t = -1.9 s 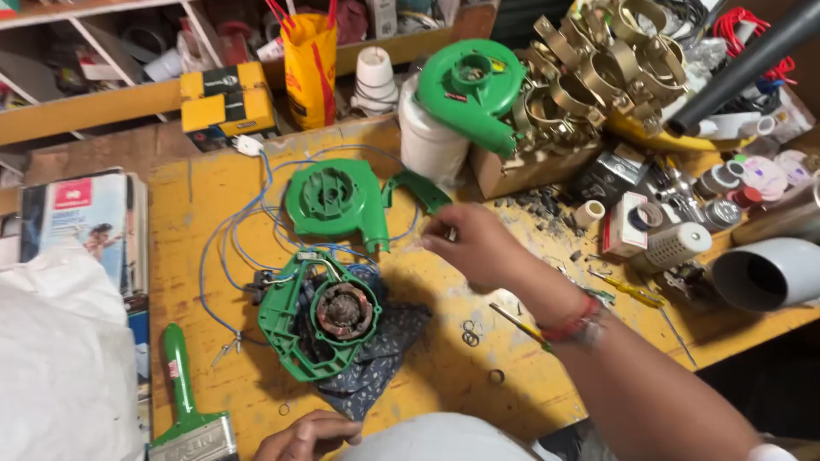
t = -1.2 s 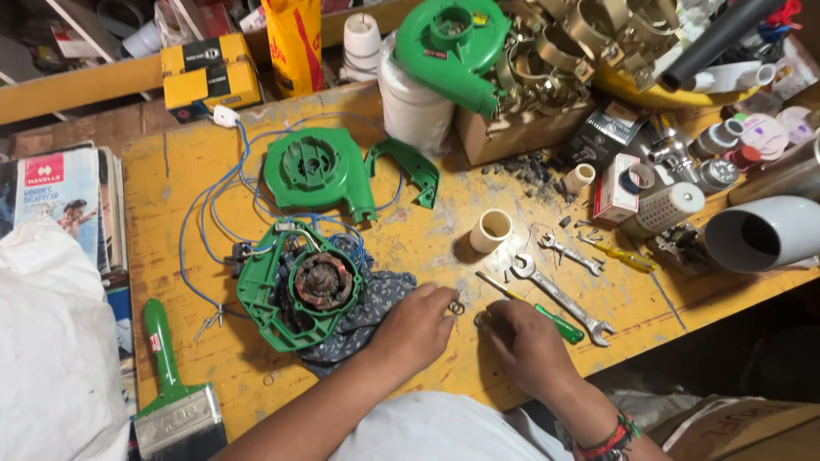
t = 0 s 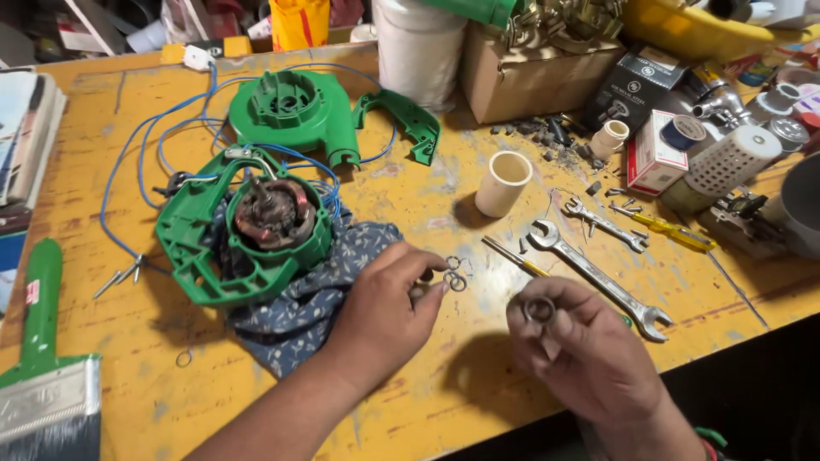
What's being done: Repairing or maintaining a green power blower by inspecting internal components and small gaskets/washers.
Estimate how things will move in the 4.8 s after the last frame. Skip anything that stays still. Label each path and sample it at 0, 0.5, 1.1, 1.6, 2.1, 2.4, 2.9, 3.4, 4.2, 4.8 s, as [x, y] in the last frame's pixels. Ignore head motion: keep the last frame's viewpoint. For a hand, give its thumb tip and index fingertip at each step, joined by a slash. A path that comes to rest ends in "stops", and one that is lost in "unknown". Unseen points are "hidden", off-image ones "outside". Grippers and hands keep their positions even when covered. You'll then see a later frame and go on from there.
thick steel ring: [539, 310] [506, 290] [383, 168] [388, 156] [386, 188] [396, 199] [401, 191] [399, 193] [415, 211] [424, 221]
left hand: [440, 289]/[442, 269] [439, 287]/[433, 275] [426, 252]/[423, 233] [366, 181]/[384, 183] [349, 184]/[366, 196] [356, 193]/[373, 196] [359, 190]/[373, 195] [359, 192]/[367, 202] [407, 250]/[395, 247] [407, 266]/[403, 259]
right hand: [559, 317]/[524, 300] [514, 309]/[507, 272] [397, 191]/[388, 143] [400, 172]/[390, 138] [393, 204]/[379, 166] [398, 210]/[387, 171] [393, 204]/[383, 158] [382, 200]/[367, 150] [419, 204]/[399, 186] [458, 275]/[465, 266]

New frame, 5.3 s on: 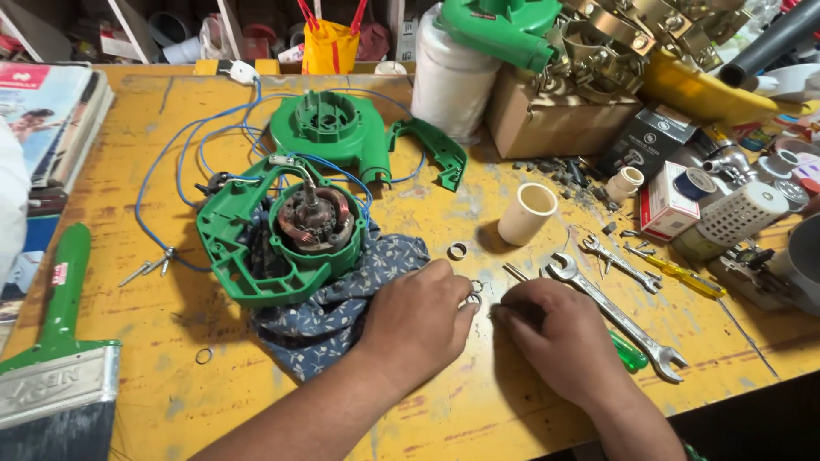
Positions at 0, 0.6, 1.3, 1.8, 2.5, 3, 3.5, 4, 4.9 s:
thin black washer: [473, 301] [473, 280] [414, 210] [448, 235] [457, 269] [458, 257] [428, 242] [416, 233] [425, 248]
left hand: [473, 310]/[464, 301] [468, 292]/[464, 295] [406, 226]/[411, 186] [441, 243]/[443, 210] [424, 256]/[431, 222] [415, 236]/[425, 213] [407, 236]/[408, 239] [402, 233]/[400, 240] [413, 245]/[409, 248]
right hand: [501, 314]/[508, 302] [502, 300]/[491, 285] [432, 197]/[433, 204] [483, 204]/[475, 220] [476, 235]/[467, 241] [473, 228]/[469, 234] [433, 235]/[431, 229] [443, 205]/[417, 226] [432, 237]/[427, 232]

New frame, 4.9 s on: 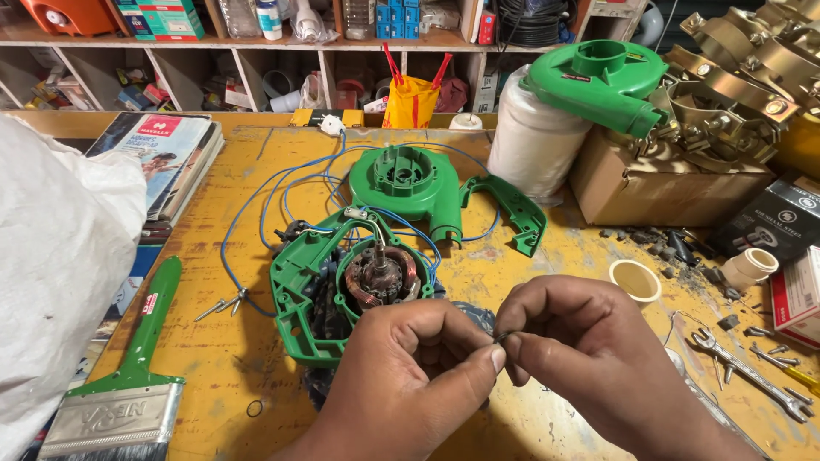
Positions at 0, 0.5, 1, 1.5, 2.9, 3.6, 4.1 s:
thin black washer: [500, 342] [502, 345] hidden hidden [547, 373] hidden hidden
wide green-handled paintbrush: [128, 382] [128, 382] [128, 382] [161, 365] outside outside outside
left hand: [494, 365]/[488, 365] [494, 365]/[492, 369] [494, 388]/[488, 380] [533, 408]/[533, 396] [536, 369]/[537, 376] [514, 365]/[524, 366] [509, 368]/[514, 365]
right hand: [515, 349]/[507, 340] [522, 351]/[509, 346] [546, 255]/[539, 258] outside/[145, 401] outside outside outside

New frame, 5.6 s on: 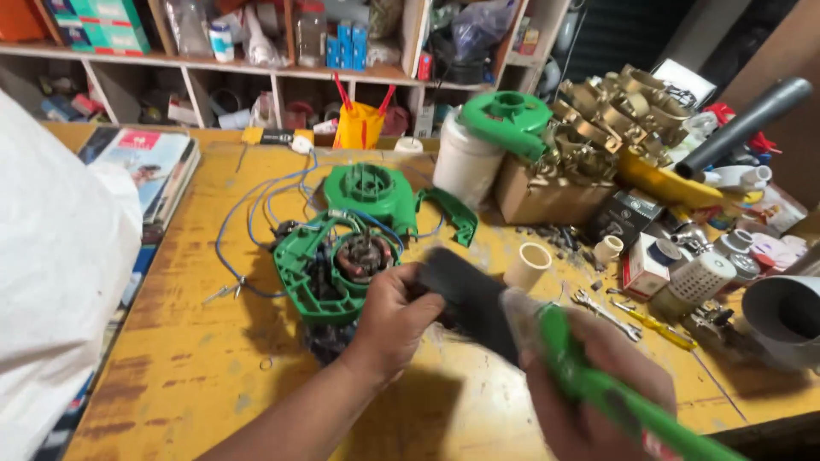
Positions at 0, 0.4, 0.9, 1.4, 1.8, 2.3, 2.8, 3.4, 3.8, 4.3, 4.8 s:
thin black washer: hidden [440, 251] [457, 273] [469, 289] [476, 286] [487, 280] [492, 278] [491, 280] [504, 286] [498, 303] [496, 301]
wide green-handled paintbrush: [538, 336] [495, 367] [411, 335] [439, 367] stops
spray bottle with white trigger: hidden hidden hidden hidden hidden hidden hidden [724, 429] [729, 420] [629, 439] [624, 438]
left hand: [449, 295]/[458, 290] [426, 251]/[429, 257] [423, 254]/[422, 257] [454, 294]/[457, 283] [474, 300]/[477, 288] [469, 279]/[474, 282] [475, 276]/[479, 278] [473, 279]/[478, 280] [489, 283]/[493, 277] [489, 296]/[491, 289] [491, 301]/[493, 296]
right hand: [604, 351]/[629, 315] [493, 376]/[503, 332] [419, 346]/[435, 300] unknown

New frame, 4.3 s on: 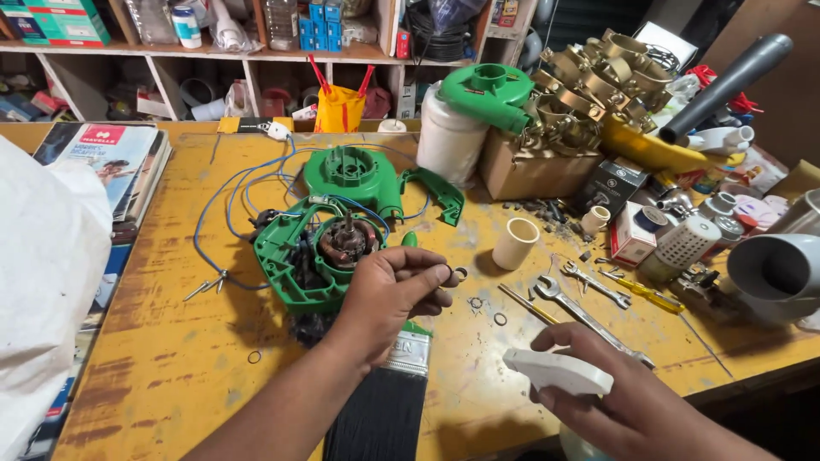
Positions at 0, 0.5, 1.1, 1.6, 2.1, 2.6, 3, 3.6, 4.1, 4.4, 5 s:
thin black washer: [450, 275] [448, 274] [452, 277] [454, 279] [455, 278] [456, 285] [465, 295] [466, 289] [471, 286] [466, 277] [445, 237]
spray bottle with white trigger: [574, 400] [570, 399] [566, 395] [566, 399] [566, 397] [568, 403] [569, 403] [652, 442] [670, 418] hidden hidden
left hand: [439, 269]/[443, 262] [442, 274]/[445, 269] [446, 277]/[441, 273] [447, 279]/[443, 277] [447, 279]/[444, 276] [454, 283]/[448, 280] [456, 295]/[457, 288] [461, 291]/[459, 281] [460, 288]/[460, 277] [457, 280]/[456, 271] [438, 244]/[438, 229]
right hand: [544, 397]/[531, 356] [539, 394]/[540, 368] [539, 393]/[540, 360] [543, 399]/[535, 362] [539, 395]/[536, 355] [545, 407]/[536, 365] [543, 399]/[540, 362] [651, 449]/[627, 405] [692, 416]/[705, 405] [577, 316]/[583, 305] [573, 401]/[579, 372]

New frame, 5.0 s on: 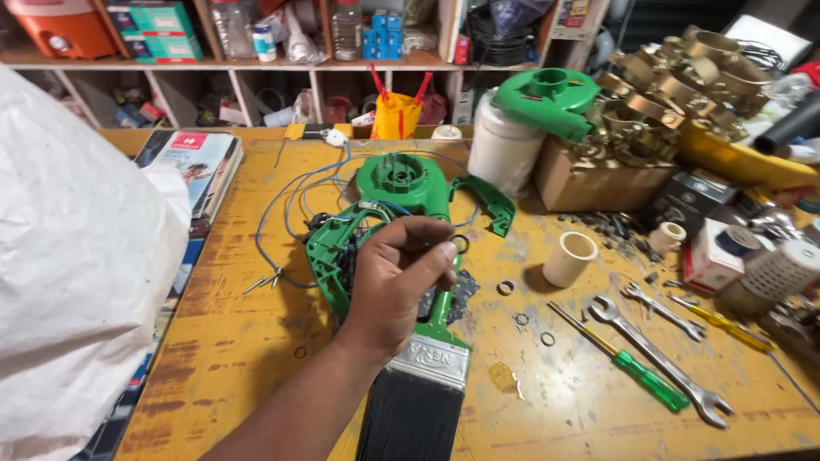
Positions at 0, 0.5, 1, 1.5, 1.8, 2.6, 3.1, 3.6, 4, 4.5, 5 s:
thin black washer: [459, 245] [418, 228] [451, 262] [445, 259] [448, 257] [477, 293] [490, 298] [496, 294] [497, 291] [495, 288] [493, 284]
wide green-handled paintbrush: [429, 352] [451, 346] [632, 358] [583, 327] [590, 347] [700, 345] [686, 392] [736, 402] [737, 406] [632, 382] [705, 404]
left hand: [451, 251]/[452, 237] [410, 232]/[406, 215] [443, 262]/[447, 249] [438, 259]/[445, 248] [441, 259]/[448, 254] [473, 293]/[472, 274] [484, 298]/[460, 278] [488, 299]/[458, 283] [490, 296]/[457, 281] [487, 296]/[452, 282] [482, 291]/[446, 280]
right hand: [612, 428]/[621, 397] [465, 356]/[479, 301] [620, 367]/[635, 322] [549, 341]/[562, 311] [553, 358]/[563, 337] [677, 354]/[686, 313] [627, 385]/[666, 354] [631, 391]/[664, 370] [661, 415]/[687, 382] [633, 386]/[662, 364] [615, 383]/[650, 359]

